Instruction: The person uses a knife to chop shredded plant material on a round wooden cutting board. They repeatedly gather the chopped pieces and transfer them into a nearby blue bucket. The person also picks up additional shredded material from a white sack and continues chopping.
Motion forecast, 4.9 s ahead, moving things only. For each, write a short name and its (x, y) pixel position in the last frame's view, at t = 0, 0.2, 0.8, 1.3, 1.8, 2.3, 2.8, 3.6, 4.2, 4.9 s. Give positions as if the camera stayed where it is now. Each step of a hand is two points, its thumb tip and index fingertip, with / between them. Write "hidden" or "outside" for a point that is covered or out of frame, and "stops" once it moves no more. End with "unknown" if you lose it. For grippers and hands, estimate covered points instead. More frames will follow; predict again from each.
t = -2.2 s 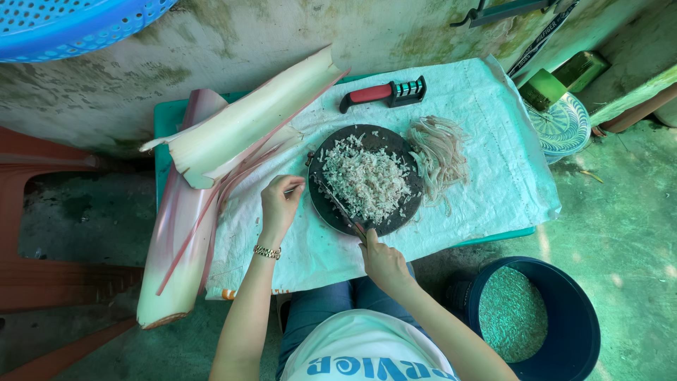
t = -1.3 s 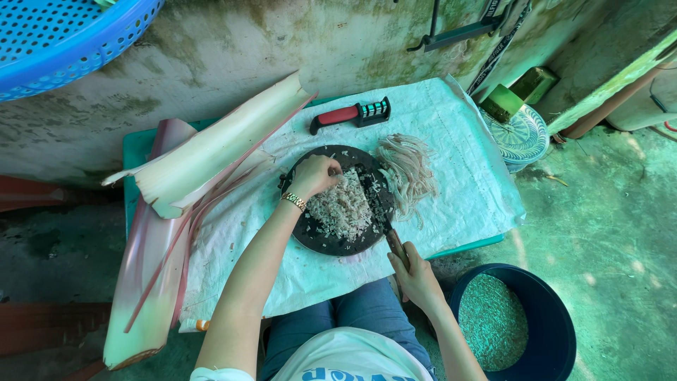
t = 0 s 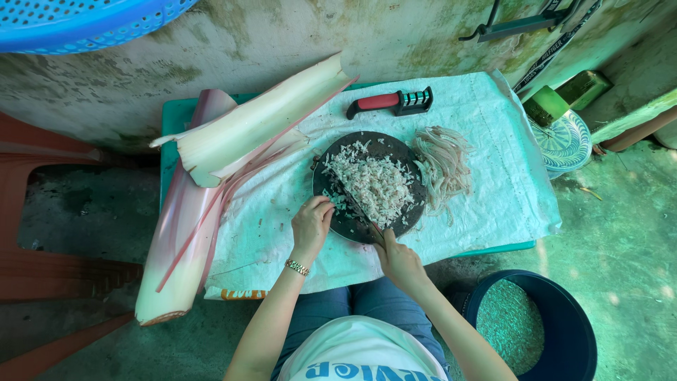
wooden-handled knife: (364, 217) (361, 218) (368, 222) (366, 226) (358, 226) (356, 228) (367, 235) (362, 234) (371, 223) (435, 213)
left hand: (331, 210)/(332, 206) (333, 208)/(333, 205) (334, 207)/(334, 205) (335, 207)/(334, 206) (335, 207)/(336, 204) (334, 208)/(336, 205) (340, 210)/(343, 204) (337, 207)/(340, 204) (312, 191)/(314, 188) (377, 155)/(379, 140)
right hand: (375, 247)/(386, 242) (375, 257)/(387, 252) (376, 252)/(388, 249) (376, 259)/(388, 255) (370, 260)/(381, 256) (366, 262)/(377, 257) (377, 267)/(390, 265) (375, 264)/(386, 258) (376, 252)/(383, 245) (436, 248)/(449, 251)

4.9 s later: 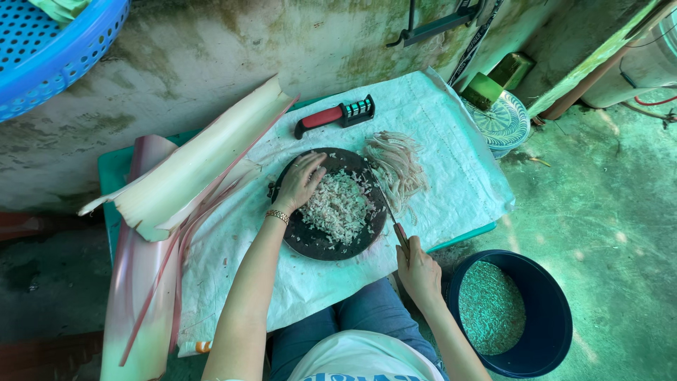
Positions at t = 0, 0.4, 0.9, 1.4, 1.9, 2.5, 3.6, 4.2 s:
wooden-handled knife: (391, 215) (372, 222) (337, 218) (362, 220) (370, 224) (342, 242) (339, 233) (337, 248)
pile of chopped banana stem: (337, 204) (334, 204) (324, 202) (329, 210) (326, 205) (328, 204) (324, 199) (329, 207)
left hand: (324, 169)/(324, 154) (314, 184)/(317, 168) (290, 201)/(289, 193) (315, 195)/(317, 184) (307, 181)/(304, 174) (285, 192)/(287, 188) (300, 228)/(300, 222) (302, 231)/(300, 227)
right hand: (399, 248)/(411, 248) (373, 252)/(383, 246) (350, 254)/(360, 250) (369, 254)/(372, 253) (375, 255)/(379, 255) (364, 282)/(369, 281) (356, 261)/(364, 257) (356, 278)/(366, 273)

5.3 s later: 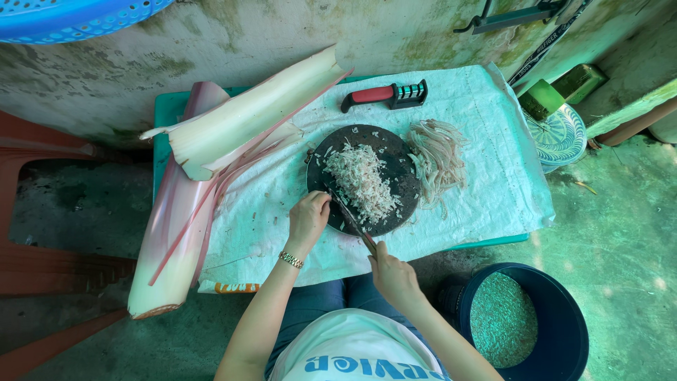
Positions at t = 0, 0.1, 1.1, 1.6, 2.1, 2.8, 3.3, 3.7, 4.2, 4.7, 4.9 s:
wooden-handled knife: (357, 226) (356, 224) (430, 213) (360, 232) (370, 212) (352, 220) (351, 220) (352, 223) (352, 227) (370, 215) (372, 219)
left hand: (327, 202)/(328, 199) (328, 206)/(328, 203) (385, 179)/(385, 179) (310, 185)/(313, 181) (326, 192)/(322, 190) (324, 200)/(325, 194) (324, 199)/(325, 194) (324, 199)/(326, 194) (342, 150)/(343, 141) (340, 156)/(339, 152) (331, 171)/(331, 169)
right hand: (371, 260)/(381, 256) (367, 253)/(378, 248) (431, 249)/(439, 251) (378, 264)/(385, 258) (383, 244)/(391, 239) (369, 253)/(380, 250) (364, 254)/(376, 250) (366, 255)/(378, 251) (366, 257)/(375, 250) (383, 248)/(394, 246) (383, 252)/(393, 250)

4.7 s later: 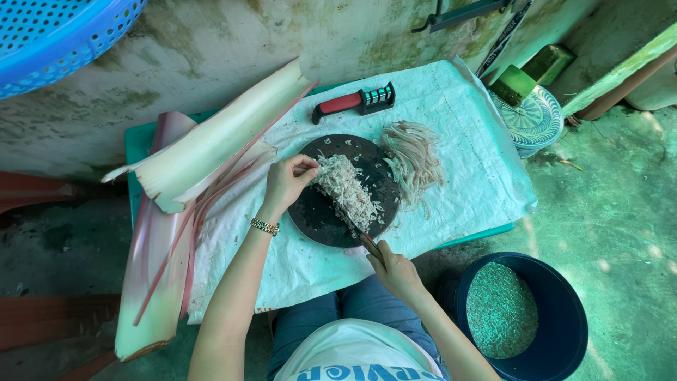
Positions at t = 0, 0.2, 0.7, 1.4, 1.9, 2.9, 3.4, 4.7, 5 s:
wooden-handled knife: (354, 225) (356, 230) (338, 224) (344, 231) (334, 238) (355, 224) (357, 229) (401, 210) (401, 215)
left hand: (316, 172)/(315, 168) (309, 187)/(309, 185) (313, 211)/(314, 206) (313, 211)/(312, 207) (281, 190)/(279, 186) (293, 171)/(289, 168) (318, 206)/(319, 201) (360, 242)/(361, 237) (343, 194)/(337, 185)
right hand: (371, 257)/(381, 253) (371, 261)/(380, 258) (358, 262)/(369, 258) (361, 265)/(372, 259) (356, 269)/(364, 260) (373, 259)/(383, 255) (372, 266)/(383, 263) (405, 246)/(416, 246) (400, 255)/(411, 253)

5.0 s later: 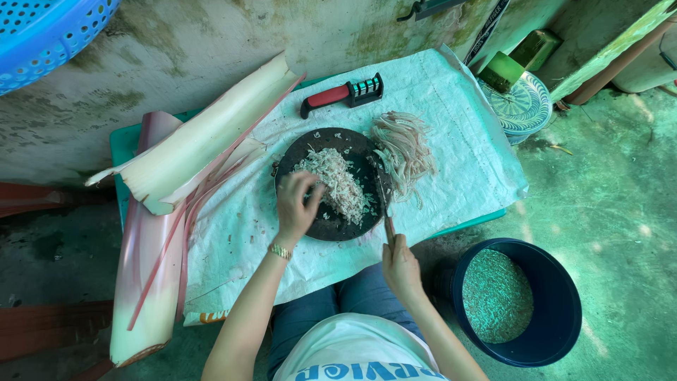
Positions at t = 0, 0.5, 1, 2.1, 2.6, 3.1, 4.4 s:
wooden-handled knife: (384, 206) (351, 214) (337, 203) (533, 305) (521, 321) (494, 313) (519, 294)
pile of chopped banana stem: (335, 183) (332, 186) (319, 176) (530, 273) (491, 298) hidden hidden
left hand: (323, 188)/(317, 179) (349, 182)/(336, 165) (325, 166)/(320, 157) (547, 267)/(544, 255) (498, 265)/(497, 267) (476, 265)/(472, 269) (499, 287)/(499, 283)
right hand: (384, 246)/(395, 244) (341, 252)/(352, 241) (332, 239)/(344, 233) (506, 338)/(519, 336) (516, 343)/(512, 347) (496, 316)/(496, 315) (522, 332)/(530, 317)

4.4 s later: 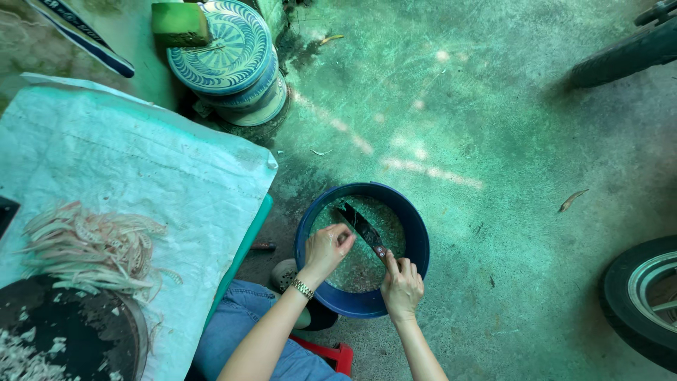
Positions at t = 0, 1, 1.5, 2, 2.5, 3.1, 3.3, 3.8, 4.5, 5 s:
wooden-handled knife: (369, 236) (362, 247) (357, 245) (157, 309) (127, 320) (133, 291) (141, 297) (169, 287) (76, 303) (119, 309)
small heap of chopped stem bits: (26, 360) (26, 360) (26, 360) (56, 353) (85, 334) (103, 318) (103, 318) (103, 318) (75, 324) (88, 335)
left hand: (349, 244)/(348, 239) (320, 263)/(319, 245) (121, 374)/(112, 354) (47, 348)/outside (36, 332)/(27, 303) (16, 314)/(10, 317) (34, 311)/(7, 307) (79, 258)/(71, 269) outside (6, 339)/outside
right hand: (391, 269)/(389, 251) (382, 274)/(387, 255) (372, 276)/(380, 254) (199, 331)/(189, 306) (164, 347)/(153, 321) (173, 323)/(173, 294) (180, 331)/(181, 302) (205, 326)/(208, 296) (123, 316)/(105, 297) (163, 331)/(161, 308)

